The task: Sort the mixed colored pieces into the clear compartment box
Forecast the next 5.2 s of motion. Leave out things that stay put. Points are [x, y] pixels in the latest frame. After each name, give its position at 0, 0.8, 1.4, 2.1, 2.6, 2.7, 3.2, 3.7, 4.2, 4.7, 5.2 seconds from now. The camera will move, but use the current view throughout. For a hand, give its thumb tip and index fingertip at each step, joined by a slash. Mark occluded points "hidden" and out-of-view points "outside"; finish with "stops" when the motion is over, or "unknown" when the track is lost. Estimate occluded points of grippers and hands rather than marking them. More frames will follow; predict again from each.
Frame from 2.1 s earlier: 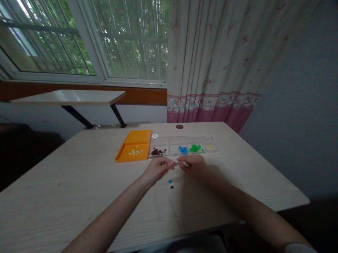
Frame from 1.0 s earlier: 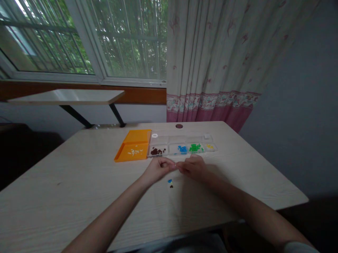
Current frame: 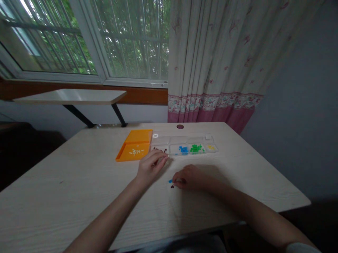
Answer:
small blue piece: [172, 181] [172, 181] [172, 181] [172, 181] [172, 181] [172, 181] [174, 183] [174, 182] [174, 176] [175, 170] [175, 170]
small white piece: hidden [173, 181] [172, 175] [175, 169] [164, 153] [165, 153] [165, 154] hidden hidden hidden hidden
left hand: [166, 158]/[167, 157] [144, 149]/[144, 149] [167, 172]/[169, 175] [174, 170]/[176, 169] [164, 156]/[164, 155] [164, 156]/[164, 154] [164, 156]/[164, 154] [156, 150]/[154, 149] [144, 147]/[144, 147] [172, 172]/[175, 173] [171, 171]/[174, 171]
right hand: [178, 184]/[173, 184] [177, 182]/[175, 181] [176, 179]/[174, 179] [176, 169]/[178, 173] [177, 183]/[171, 182] [178, 182]/[171, 183] [179, 182]/[172, 182] [179, 182]/[174, 182] [177, 177]/[176, 176] [176, 172]/[176, 171] [177, 171]/[176, 170]

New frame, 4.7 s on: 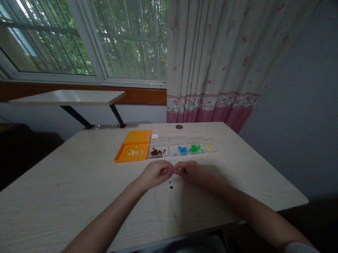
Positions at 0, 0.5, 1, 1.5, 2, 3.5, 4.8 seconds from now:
small blue piece: [170, 183] [170, 183] [170, 183] [171, 173] [173, 164] hidden hidden
left hand: [171, 172]/[174, 173] [170, 171]/[173, 171] [167, 184]/[171, 181] [169, 177]/[171, 178] [172, 165]/[172, 163] [173, 186]/[173, 187] [176, 169]/[174, 168]
right hand: [175, 172]/[175, 171] [176, 172]/[175, 171] [189, 152]/[188, 151] [190, 149]/[190, 148] [184, 155]/[182, 154] [188, 153]/[187, 152] [178, 168]/[174, 166]

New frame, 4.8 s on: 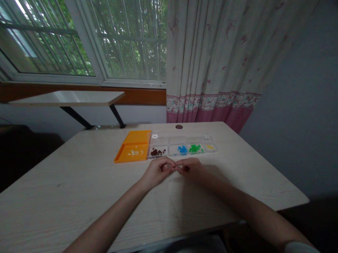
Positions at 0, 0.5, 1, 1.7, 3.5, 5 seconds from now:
orange hinged box: [133, 148] [133, 148] [133, 148] [133, 148] [120, 164] [229, 172]
left hand: [176, 169]/[174, 168] [175, 166]/[174, 166] [171, 163]/[171, 163] [150, 149]/[149, 149] [109, 155]/[107, 155] [150, 156]/[144, 138]
right hand: [178, 168]/[174, 166] [178, 166]/[175, 164] [181, 165]/[178, 164] [181, 165]/[178, 165] [141, 179]/[138, 172] [241, 184]/[232, 174]

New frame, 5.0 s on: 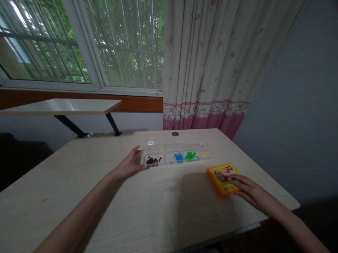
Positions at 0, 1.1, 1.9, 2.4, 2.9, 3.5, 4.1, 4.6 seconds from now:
orange hinged box: [224, 179] [215, 136] stops
clear box of brown pieces: [154, 159] [153, 160] [147, 168] [145, 168] [146, 167] [224, 150] [224, 146] [223, 145]
clear box of blue pieces: [175, 156] [175, 156] [175, 156] [175, 156] [175, 156] [175, 156] [174, 156] [171, 164]
left hand: [146, 165]/[140, 146] [146, 167]/[141, 150] [144, 175]/[140, 152] [144, 176]/[142, 153] [143, 177]/[141, 152] [154, 169]/[150, 152] [169, 166]/[162, 144] [164, 174]/[160, 151]
right hand: [237, 191]/[228, 181] [219, 138]/[214, 134] [150, 164]/[147, 164] [151, 171]/[149, 169] [151, 173]/[147, 163] [228, 155]/[226, 146] [226, 150]/[221, 144] [221, 145]/[218, 137]

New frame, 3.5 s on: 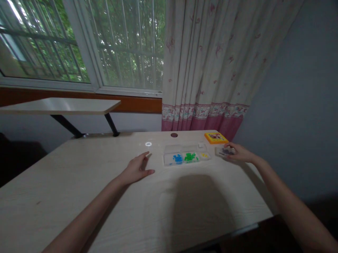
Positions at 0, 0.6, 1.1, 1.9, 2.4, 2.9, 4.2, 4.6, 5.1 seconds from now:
clear box of blue pieces: [174, 157] [175, 157] [171, 165] [170, 174] [168, 174] [216, 157] hidden [231, 155] [231, 155]
clear box of green pieces: [191, 156] [191, 156] [191, 156] [191, 156] [191, 156] [191, 156] [189, 157] [176, 169] [174, 172]
left hand: [153, 170]/[149, 153] [169, 167]/[161, 145] [164, 175]/[160, 152] [163, 184]/[159, 160] [163, 184]/[162, 165] [163, 183]/[163, 165] [187, 166]/[181, 148] [170, 180]/[168, 161] [168, 176]/[167, 164]
right hand: [227, 156]/[225, 148] [225, 151]/[220, 146] [220, 146]/[217, 139] [172, 179]/[170, 177] [172, 184]/[169, 175] [223, 164]/[215, 154] [221, 155]/[214, 145] [186, 164]/[181, 155] [180, 177]/[179, 175]

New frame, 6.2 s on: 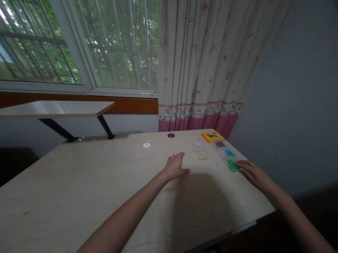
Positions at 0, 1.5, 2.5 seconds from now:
small clear box of yellow pieces: [201, 153] [174, 177] [226, 186]
left hand: [189, 172]/[184, 154] [173, 186]/[169, 174] [172, 188]/[173, 178]
right hand: [241, 170]/[235, 165] [179, 175]/[177, 172] [235, 190]/[229, 182]

